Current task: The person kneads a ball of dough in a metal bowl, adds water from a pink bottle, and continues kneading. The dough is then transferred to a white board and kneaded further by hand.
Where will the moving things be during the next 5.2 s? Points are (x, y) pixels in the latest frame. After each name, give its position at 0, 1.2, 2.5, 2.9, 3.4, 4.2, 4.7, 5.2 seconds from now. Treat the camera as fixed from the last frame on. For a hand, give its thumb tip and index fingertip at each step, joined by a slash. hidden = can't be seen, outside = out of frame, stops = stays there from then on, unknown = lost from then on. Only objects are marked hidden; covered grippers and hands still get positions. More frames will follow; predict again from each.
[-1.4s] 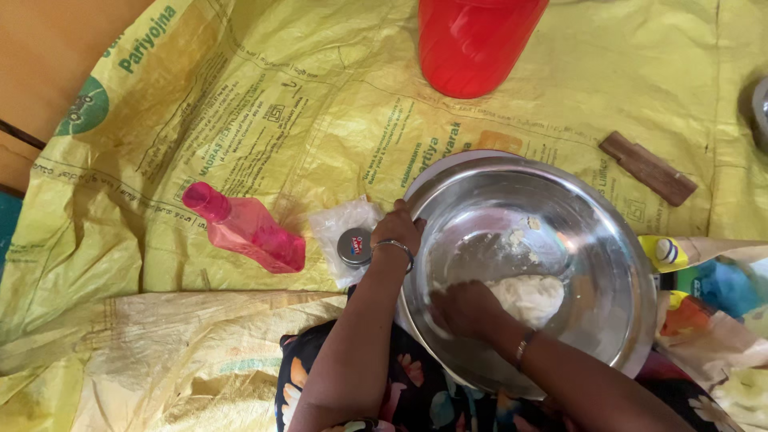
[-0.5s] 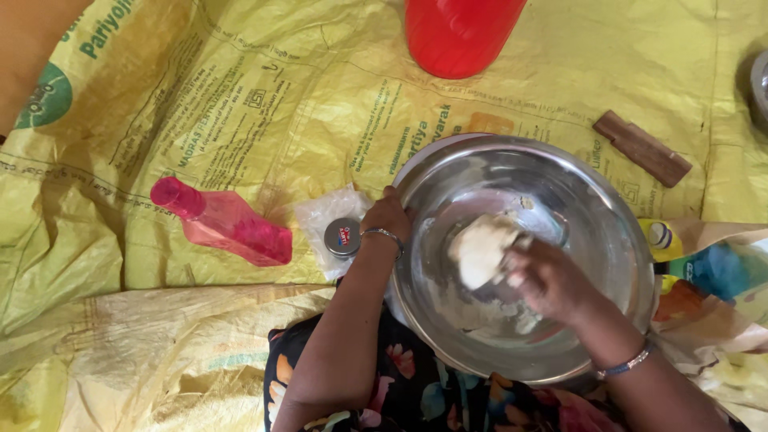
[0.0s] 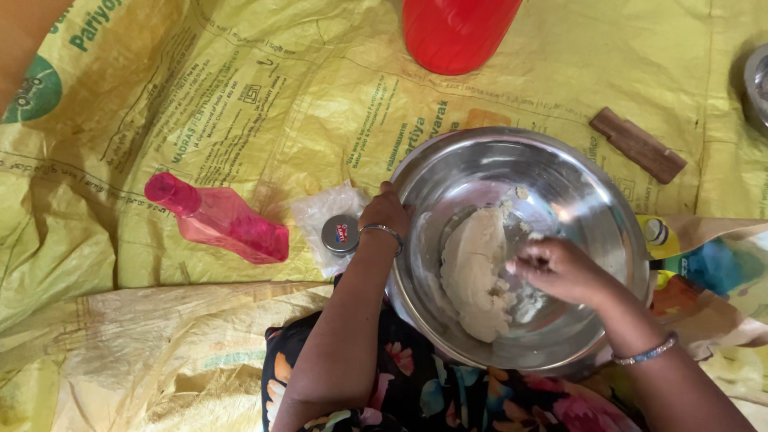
ball of white dough: (476, 274) (461, 274) (450, 245) (482, 293) (473, 291) (446, 249) (468, 293) (505, 232)
large steel bowl: (520, 248) (518, 251) (516, 251) (515, 250) (517, 252) (511, 249) (511, 260) (511, 262)
left hand: (412, 207)/(388, 196) (406, 220)/(385, 196) (409, 223)/(385, 196) (407, 224)/(386, 196) (407, 224)/(385, 195) (404, 198)/(382, 198) (405, 200)/(383, 202) (409, 226)/(380, 199)
right hand: (511, 269)/(519, 275) (447, 232)/(461, 213) (460, 266)/(460, 224) (509, 359)/(500, 344) (454, 313)/(438, 276) (419, 215)/(427, 208) (422, 286)/(428, 268) (528, 202)/(532, 195)

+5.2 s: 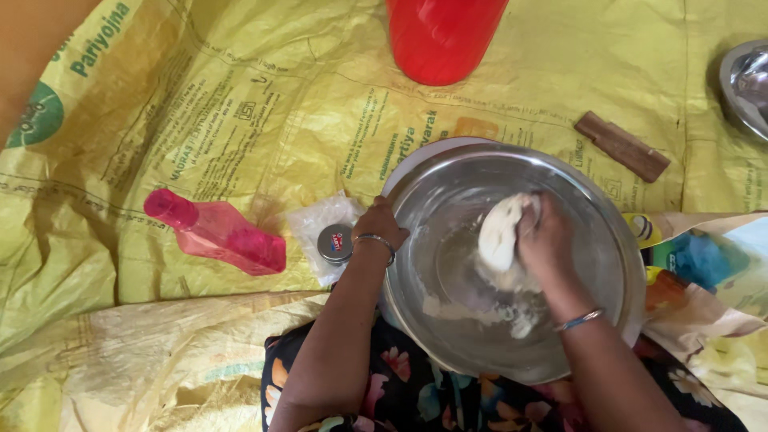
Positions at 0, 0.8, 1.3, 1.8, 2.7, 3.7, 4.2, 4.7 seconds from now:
ball of white dough: (504, 234) (514, 295) (476, 277) (485, 281) (509, 210) (510, 228) stops
large steel bowl: (512, 264) (515, 267) (509, 260) (511, 253) (507, 256) (505, 246) stops
left hand: (409, 233)/(379, 207) (410, 223)/(381, 211) (404, 221)/(378, 203) (404, 221)/(375, 209) (402, 226)/(374, 210) (272, 230)/(180, 228) (269, 249)/(186, 240) (271, 241)/(215, 239)
right hand: (524, 204)/(528, 197) (470, 335)/(458, 297) (417, 271)/(424, 252) (436, 300)/(439, 278) (535, 203)/(534, 185) (522, 293)/(511, 293) (508, 299)/(505, 297) (430, 225)/(425, 208)

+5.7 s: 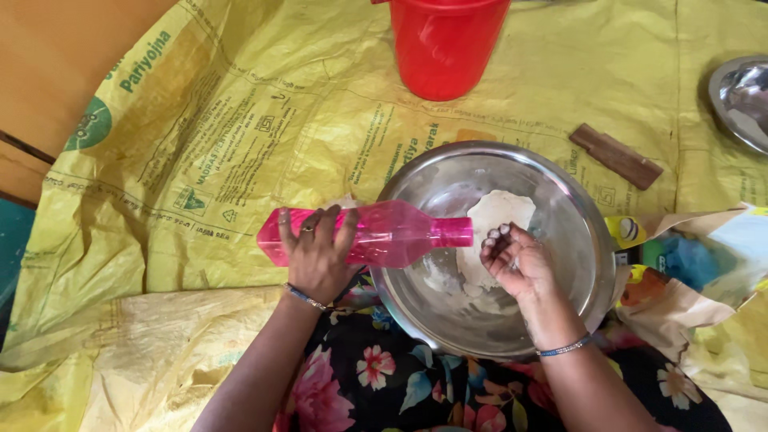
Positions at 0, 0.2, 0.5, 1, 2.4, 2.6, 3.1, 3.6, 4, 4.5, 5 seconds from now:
pink plastic bottle: (362, 235) (375, 237) (380, 234) (382, 237) (361, 208) (340, 201) (266, 204) (246, 225) (233, 230) (217, 238) (210, 243)
left hand: (357, 255)/(353, 207) (365, 260)/(371, 211) (362, 247)/(381, 210) (361, 247)/(382, 213) (369, 241)/(322, 202) (353, 235)/(303, 203) (296, 224)/(251, 217) (282, 236)/(237, 235) (268, 235)/(225, 241) (256, 242)/(194, 256) (277, 197)/(184, 199)
right hand: (508, 223)/(505, 231) (501, 226)/(500, 232) (492, 230)/(490, 233) (490, 234)/(483, 235) (520, 160)/(520, 183) (513, 227)/(513, 233) (459, 264)/(455, 265) (473, 270)/(479, 262) (470, 270)/(475, 266) (494, 261)/(495, 261) (507, 231)/(512, 229)

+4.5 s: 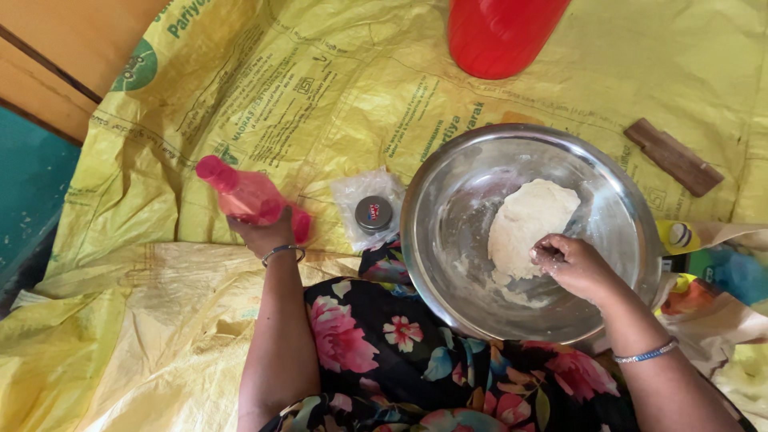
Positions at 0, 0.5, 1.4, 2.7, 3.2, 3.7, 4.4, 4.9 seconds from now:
ball of white dough: (530, 228) (530, 228) (493, 285) (484, 254) (486, 220) (524, 286) (515, 267) (498, 224)
large steel bowl: (530, 236) (530, 236) (529, 253) (536, 251) (537, 238) (539, 243) (543, 249) (542, 242)
left hand: (290, 206)/(229, 213) (325, 163)/(238, 153) (428, 209)/(411, 187) (435, 213)/(415, 190) (436, 209)/(413, 190) (438, 207)/(414, 190) (440, 208)/(416, 190) (435, 192)/(413, 193)
right hand: (534, 256)/(535, 256) (550, 227)/(555, 225) (463, 286)/(475, 227) (482, 297)/(482, 236) (487, 228)/(495, 198) (581, 327)/(550, 309) (491, 337)/(465, 308) (441, 221)/(443, 202)

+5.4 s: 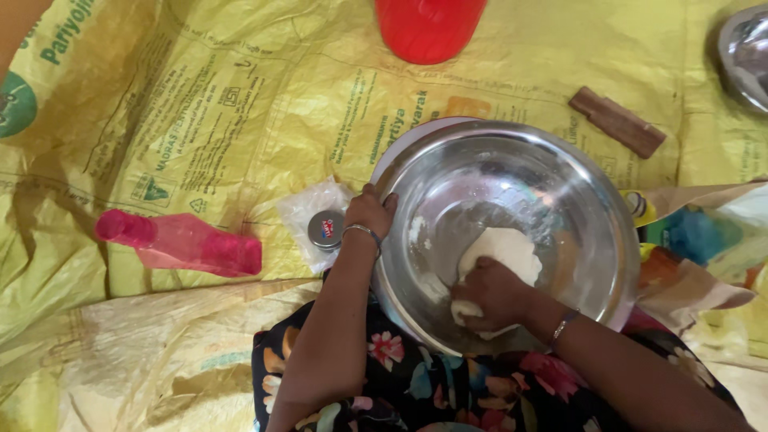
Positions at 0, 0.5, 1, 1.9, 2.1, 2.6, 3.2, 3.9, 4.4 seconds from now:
ball of white dough: (498, 270) (460, 250) (434, 259) (517, 266) (468, 280) (480, 201) (482, 235) (473, 249) (469, 237)
left hand: (396, 195)/(373, 192) (395, 196)/(374, 198) (392, 194)/(370, 197) (396, 201)/(369, 198) (397, 202)/(371, 199) (394, 202)/(371, 199) (392, 203)/(364, 201) (396, 212)/(368, 190) (397, 208)/(369, 191)
right hand: (464, 318)/(454, 294) (520, 255)/(512, 258) (417, 288)/(413, 231) (509, 231)/(533, 211) (464, 244)/(487, 221) (478, 228)/(487, 204) (483, 235)/(490, 183) (449, 233)/(459, 191) (447, 214)/(463, 181)

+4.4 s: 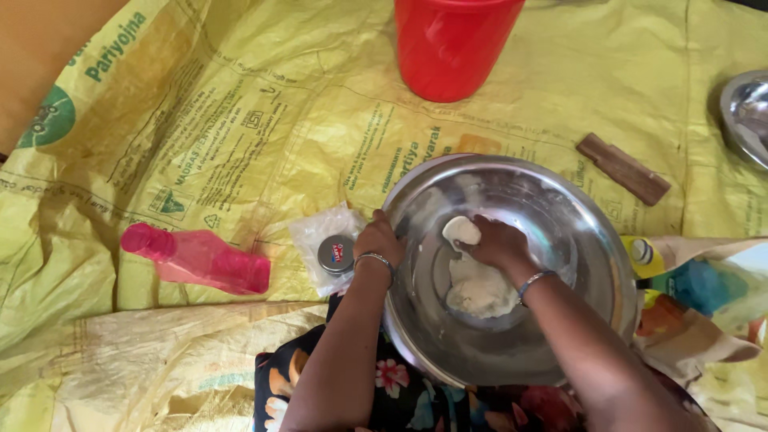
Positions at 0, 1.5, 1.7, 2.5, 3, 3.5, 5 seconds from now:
ball of white dough: (476, 274) (485, 285) (493, 292) (483, 273) (491, 292) (497, 265) (496, 277)
left hand: (407, 239)/(380, 220) (486, 274)/(459, 259) (499, 295)/(467, 246) (481, 281)/(463, 248) (475, 310)/(462, 271) (458, 306)/(469, 272) (481, 270)/(462, 241)
right hand: (456, 248)/(473, 217) (495, 279)/(503, 258) (489, 292)/(506, 257) (499, 284)/(507, 255) (500, 317)/(509, 277) (537, 307)/(534, 277) (489, 268)/(501, 248)

